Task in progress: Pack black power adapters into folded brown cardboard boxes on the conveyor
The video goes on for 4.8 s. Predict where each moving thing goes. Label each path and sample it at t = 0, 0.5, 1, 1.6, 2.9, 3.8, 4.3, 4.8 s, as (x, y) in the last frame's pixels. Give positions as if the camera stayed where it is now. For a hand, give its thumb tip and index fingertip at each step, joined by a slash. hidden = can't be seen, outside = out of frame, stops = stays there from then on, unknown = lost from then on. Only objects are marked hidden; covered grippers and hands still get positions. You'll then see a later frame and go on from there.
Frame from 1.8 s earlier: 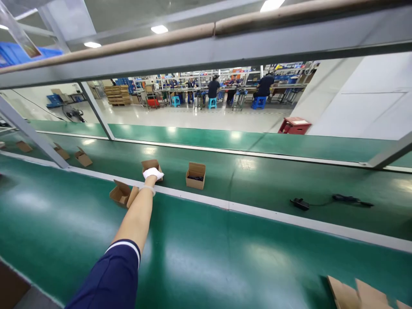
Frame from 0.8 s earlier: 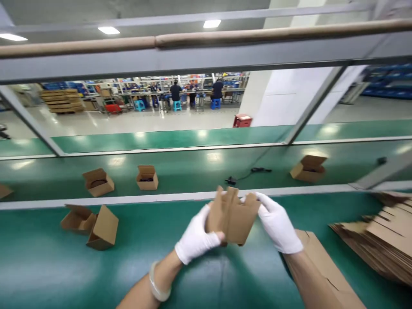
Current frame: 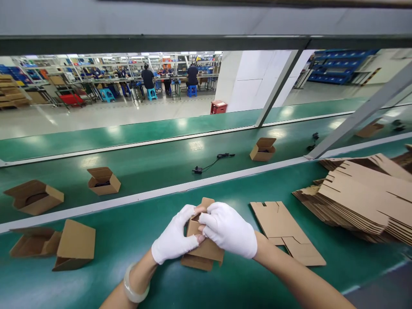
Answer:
brown cardboard box: (205, 240) (212, 234) (212, 246) (211, 205) (241, 206) (241, 206) (244, 204) (245, 203)
black power adapter: (198, 170) (198, 170) (198, 170) (198, 170) (153, 175) (261, 192) hidden hidden
left hand: (205, 236)/(203, 212) (209, 245)/(203, 232) (210, 254)/(207, 234) (203, 219)/(192, 185) (139, 173)/(150, 165) (230, 202)/(222, 185) (227, 207)/(230, 195) (228, 205)/(227, 194)
right hand: (202, 222)/(203, 225) (212, 222)/(200, 203) (210, 238)/(209, 237) (219, 204)/(215, 212) (159, 248)/(159, 239) (257, 190)/(253, 187) (232, 209)/(230, 206) (233, 212)/(229, 210)

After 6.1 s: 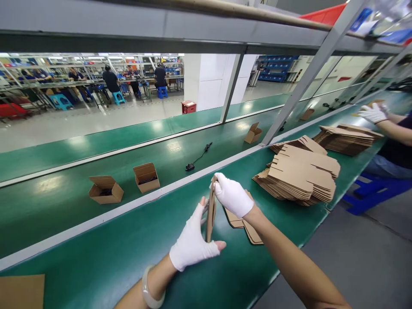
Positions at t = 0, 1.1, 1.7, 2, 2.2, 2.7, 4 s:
brown cardboard box: (211, 210) (177, 225) (181, 239) (178, 241) (150, 208) (200, 197) (196, 201)
black power adapter: (190, 167) (190, 167) (190, 167) (190, 167) (190, 167) (134, 191) (158, 212)
left hand: (222, 239)/(203, 196) (175, 235)/(170, 227) (177, 243)/(169, 234) (172, 243)/(167, 232) (156, 220)/(144, 206) (138, 191)/(133, 186) (152, 214)/(155, 203)
right hand: (216, 180)/(213, 180) (195, 192)/(186, 183) (181, 225)/(170, 216) (176, 224)/(170, 218) (176, 203)/(174, 205) (198, 207)/(191, 206) (161, 216)/(156, 207)

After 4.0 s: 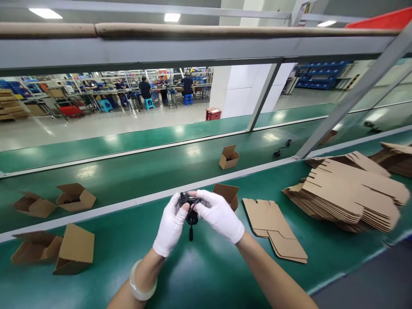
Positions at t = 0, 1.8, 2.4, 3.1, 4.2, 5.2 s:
brown cardboard box: (227, 196) (229, 202) (217, 160) (135, 176) stops
brown cardboard box: (273, 227) (273, 227) (272, 226) (246, 198) (219, 211) (220, 227)
black power adapter: (189, 202) hidden (215, 164) (210, 164) stops
left hand: (187, 199)/(187, 193) (213, 202)/(216, 193) (211, 157)/(206, 155) (238, 207)/(228, 188) (212, 226)/(205, 216) (216, 232)/(214, 220)
right hand: (195, 202)/(189, 195) (224, 204)/(219, 205) (272, 202)/(277, 206) (253, 178)/(247, 187) (225, 192)/(212, 190) (216, 217)/(216, 216)

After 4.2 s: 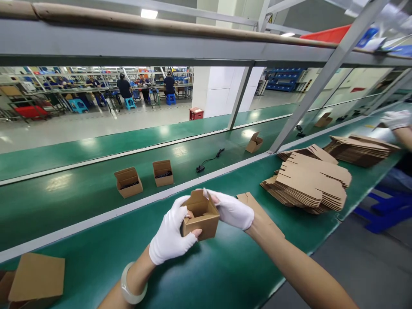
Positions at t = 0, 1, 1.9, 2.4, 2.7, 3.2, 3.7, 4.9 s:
brown cardboard box: (201, 216) (204, 232) (213, 194) (216, 196) (216, 196) (216, 196) (216, 196) (226, 200)
black power adapter: (200, 168) (200, 168) (167, 179) (155, 162) (141, 172) (180, 205) (219, 182) hidden
left hand: (198, 229)/(190, 219) (202, 235)/(199, 223) (170, 181)/(166, 179) (149, 156)/(154, 155) (131, 167)/(138, 163) (177, 202)/(179, 199) (194, 190)/(185, 177) (215, 199)/(217, 189)
right hand: (207, 194)/(196, 192) (202, 219)/(201, 218) (207, 205)/(208, 205) (172, 214)/(172, 191) (155, 241)/(155, 242) (185, 199)/(187, 197) (227, 181)/(228, 175) (220, 203)/(215, 204)

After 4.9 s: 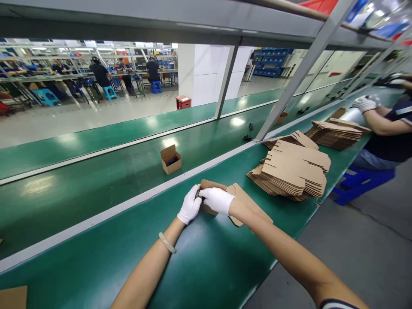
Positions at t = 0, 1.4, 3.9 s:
brown cardboard box: (211, 197) (176, 159) outside
brown cardboard box: (248, 206) (244, 207) (153, 231)
left hand: (200, 196)/(203, 185) (187, 167)/(183, 167) (148, 239)/(149, 219)
right hand: (205, 199)/(201, 201) (236, 184)/(240, 184) unknown

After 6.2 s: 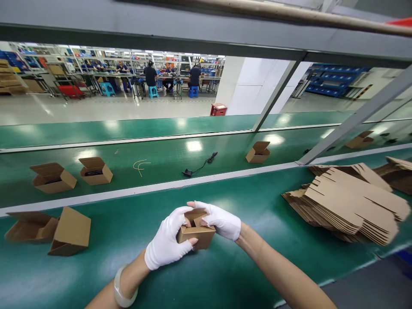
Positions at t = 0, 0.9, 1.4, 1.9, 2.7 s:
brown cardboard box: (196, 230) (206, 195) (225, 193) stops
black power adapter: (187, 173) (187, 173) (160, 177) (156, 153) (162, 174)
left hand: (195, 237)/(189, 228) (195, 215)/(188, 185) (164, 178)/(161, 173) (150, 145)/(157, 146) (161, 170)/(164, 167)
right hand: (203, 222)/(190, 205) (217, 198)/(210, 197) (217, 201)/(215, 202) (184, 202)/(184, 185) (192, 240)/(187, 229)

